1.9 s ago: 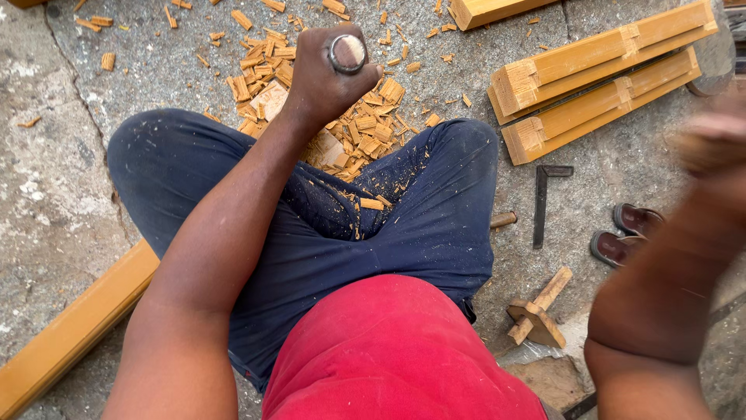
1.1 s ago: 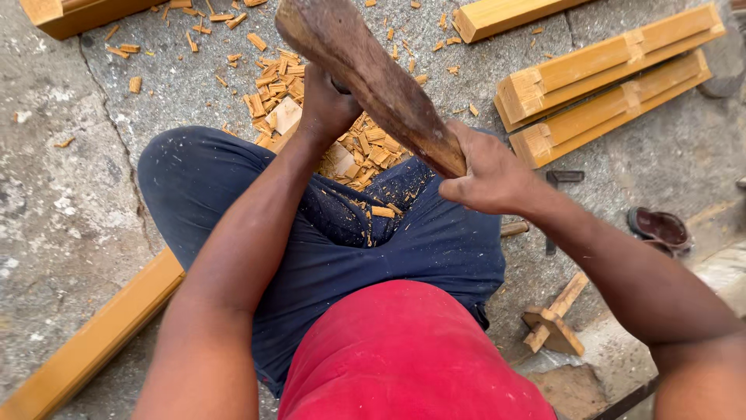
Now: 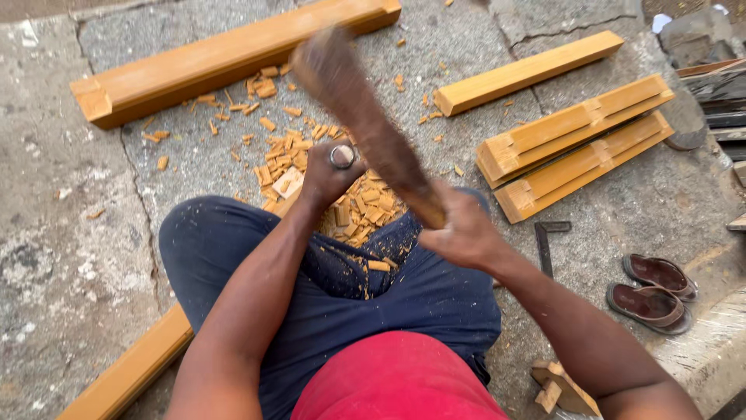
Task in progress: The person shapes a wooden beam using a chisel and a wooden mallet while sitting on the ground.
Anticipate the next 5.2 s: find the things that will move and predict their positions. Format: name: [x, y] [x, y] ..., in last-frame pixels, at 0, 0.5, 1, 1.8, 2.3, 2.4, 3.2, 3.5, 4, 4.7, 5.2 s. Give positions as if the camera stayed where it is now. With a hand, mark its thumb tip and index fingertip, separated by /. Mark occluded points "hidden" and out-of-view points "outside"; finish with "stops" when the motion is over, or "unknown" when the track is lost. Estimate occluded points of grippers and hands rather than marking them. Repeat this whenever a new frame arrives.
wooden club mallet: [367, 126] [463, 163] [459, 196] [459, 191] [550, 163] [422, 146] [386, 146] [428, 146] [443, 182] [453, 186] [454, 183]
chisel with blue blade: [342, 156] [335, 161] [328, 161] [343, 152] [347, 154] [347, 156] [340, 160] [339, 159] [334, 180] [359, 194] [358, 196]
left hand: [368, 162]/[355, 164] [368, 161]/[352, 168] [360, 160]/[342, 166] [367, 154]/[347, 160] [369, 156]/[352, 160] [372, 159]/[356, 156] [365, 160]/[350, 165] [362, 158]/[349, 164] [371, 171]/[353, 180] [416, 199]/[404, 191] [418, 194]/[407, 180]
right hand: [424, 237]/[418, 196] [474, 244]/[475, 215] [471, 251]/[467, 241] [468, 252]/[466, 238] [507, 207]/[512, 155] [454, 225]/[445, 184] [446, 235]/[435, 200] [438, 218]/[431, 182] [473, 244]/[466, 223] [486, 236]/[481, 227] [492, 221]/[489, 221]

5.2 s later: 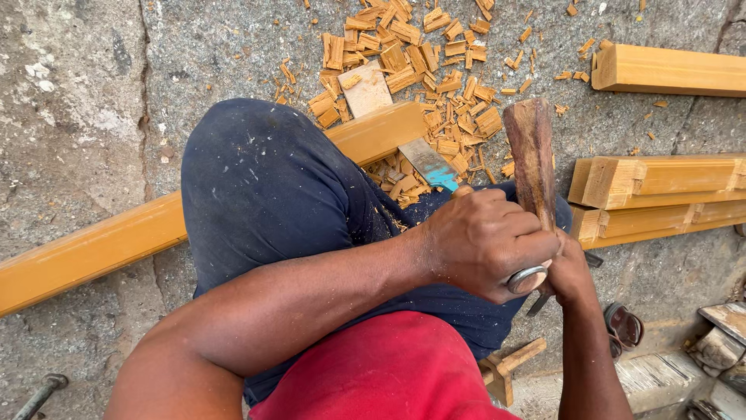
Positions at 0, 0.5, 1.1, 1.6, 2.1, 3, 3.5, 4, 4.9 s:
wooden club mallet: [533, 166] [535, 166] [536, 154] [541, 152] [544, 151] [697, 187] outside [682, 279] [572, 179]
chisel with blue blade: [451, 186] [451, 183] [453, 179] [456, 177] [456, 176] [449, 178] [452, 186] [448, 185] [471, 184]
left hand: [539, 268]/[547, 249] [534, 265]/[546, 248] [547, 257]/[547, 237] [553, 255]/[547, 236] [549, 259]/[553, 235] [556, 243]/[549, 227] [567, 247]/[552, 232] [570, 246]/[564, 228] [559, 271]/[558, 256]
right hand: [535, 242]/[529, 234] [529, 247]/[528, 234] [536, 243]/[535, 244] [540, 244]/[540, 241] [542, 240]/[542, 240] [606, 291]/[614, 272] [658, 400]/[712, 366] [569, 358]/[590, 327] [539, 269]/[538, 266]

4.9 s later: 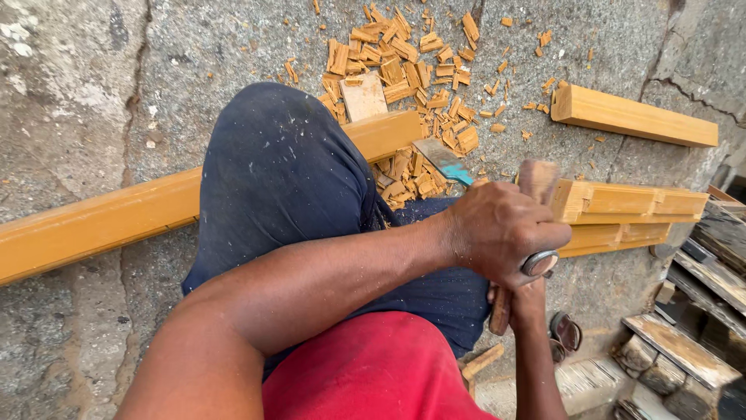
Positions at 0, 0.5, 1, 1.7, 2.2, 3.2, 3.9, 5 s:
wooden club mallet: [534, 192] [527, 185] [528, 181] [555, 244] [558, 246] [693, 369] [557, 221] [549, 191]
chisel with blue blade: [466, 180] [462, 179] [462, 178] [458, 178] [451, 174] [501, 180] [489, 185] [490, 164]
left hand: [539, 255]/[540, 240] [543, 237]/[540, 226] [544, 237]/[544, 223] [541, 236]/[536, 223] [540, 226]/[545, 212] [525, 198]/[506, 192] [520, 200]/[509, 184] [516, 189]/[505, 171]
right hand: [507, 271]/[505, 269] [503, 274]/[501, 269] [504, 274]/[501, 270] [515, 290]/[522, 271] [517, 326]/[530, 301] [602, 381]/[646, 357] [529, 316]/[567, 276] [508, 298]/[520, 258]

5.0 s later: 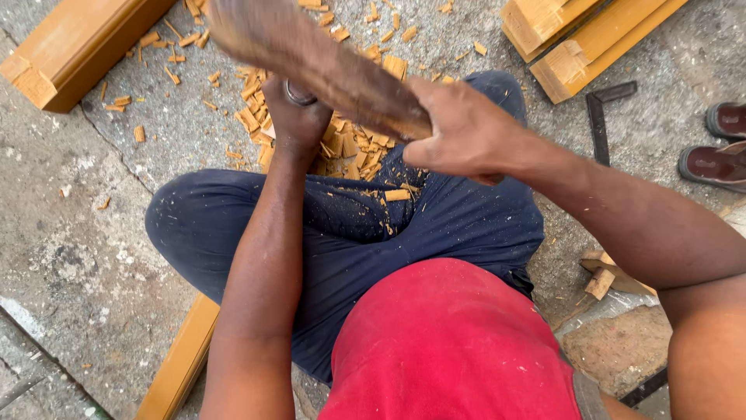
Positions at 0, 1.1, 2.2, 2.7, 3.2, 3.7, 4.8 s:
wooden club mallet: [321, 64] [346, 70] [463, 113] [464, 111] [314, 87] [378, 85] [270, 76]
chisel with blue blade: [300, 93] [285, 105] [295, 100] [296, 98] [275, 111] [283, 119] hidden
left hand: [342, 79]/[330, 78] [319, 93]/[310, 98] [333, 86]/[317, 102] [334, 83]/[318, 99] [314, 96]/[298, 93] [311, 99]/[307, 111] [315, 120]/[291, 103]
right hand: [419, 152]/[411, 111] [422, 166]/[413, 125] [482, 187]/[479, 163] [482, 194]/[476, 153] [426, 174]/[413, 123] [463, 179]/[438, 55] [397, 172]/[397, 125]

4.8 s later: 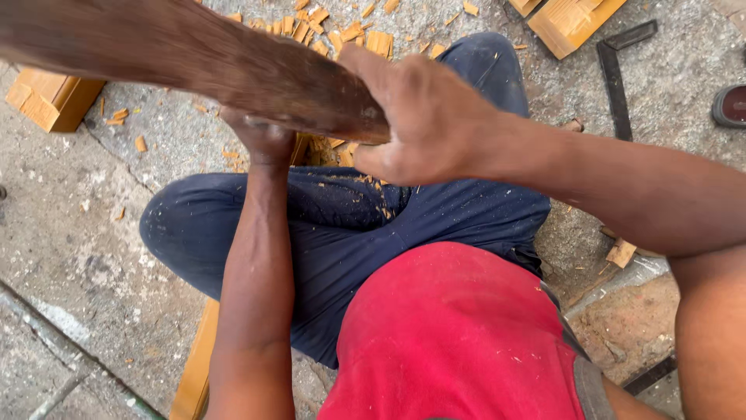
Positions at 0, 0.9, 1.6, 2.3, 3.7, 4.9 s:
wooden club mallet: [210, 64] [572, 147] hidden hidden hidden hidden
chisel with blue blade: hidden [250, 115] hidden hidden hidden [252, 82]
left hand: [294, 99]/[266, 84] [275, 94]/[266, 103] [276, 94]/[271, 100] [291, 97]/[282, 88] [299, 95]/[277, 74] [290, 92]/[270, 83]
right hand: [372, 151]/[367, 97] [566, 197]/[585, 187] [201, 187]/[214, 132] [205, 169]/[194, 98] [225, 154]/[234, 107] unknown

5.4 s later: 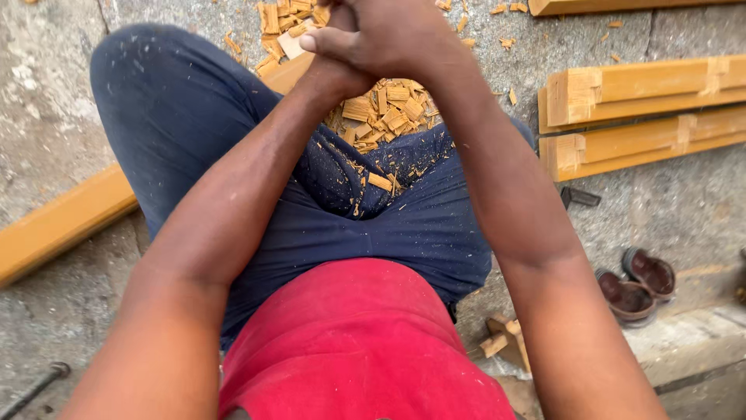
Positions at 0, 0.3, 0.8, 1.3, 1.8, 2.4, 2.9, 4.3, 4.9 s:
chisel with blue blade: hidden hidden hidden hidden [388, 73] [472, 59] [467, 86] [416, 130] [411, 141]
long wooden beam: [99, 202] [99, 202] [99, 202] [99, 202] [99, 202] [94, 198] [101, 211] [156, 179] [156, 179]
left hand: [388, 53]/[382, 14] [391, 51]/[390, 23] [392, 57]/[390, 20] [379, 48]/[373, 13] [391, 51]/[386, 28] [337, 68]/[329, 19] [318, 53]/[322, 33] [461, 192]/[465, 179] [348, 82]/[355, 49]
right hand: [309, 48]/[335, 11] [312, 48]/[333, 13] [312, 41]/[323, 8] [304, 31]/[320, 9] [388, 113]/[398, 90] [443, 75]/[444, 67] [444, 99]/[443, 79] [485, 159]/[481, 146] [438, 189]/[440, 147]

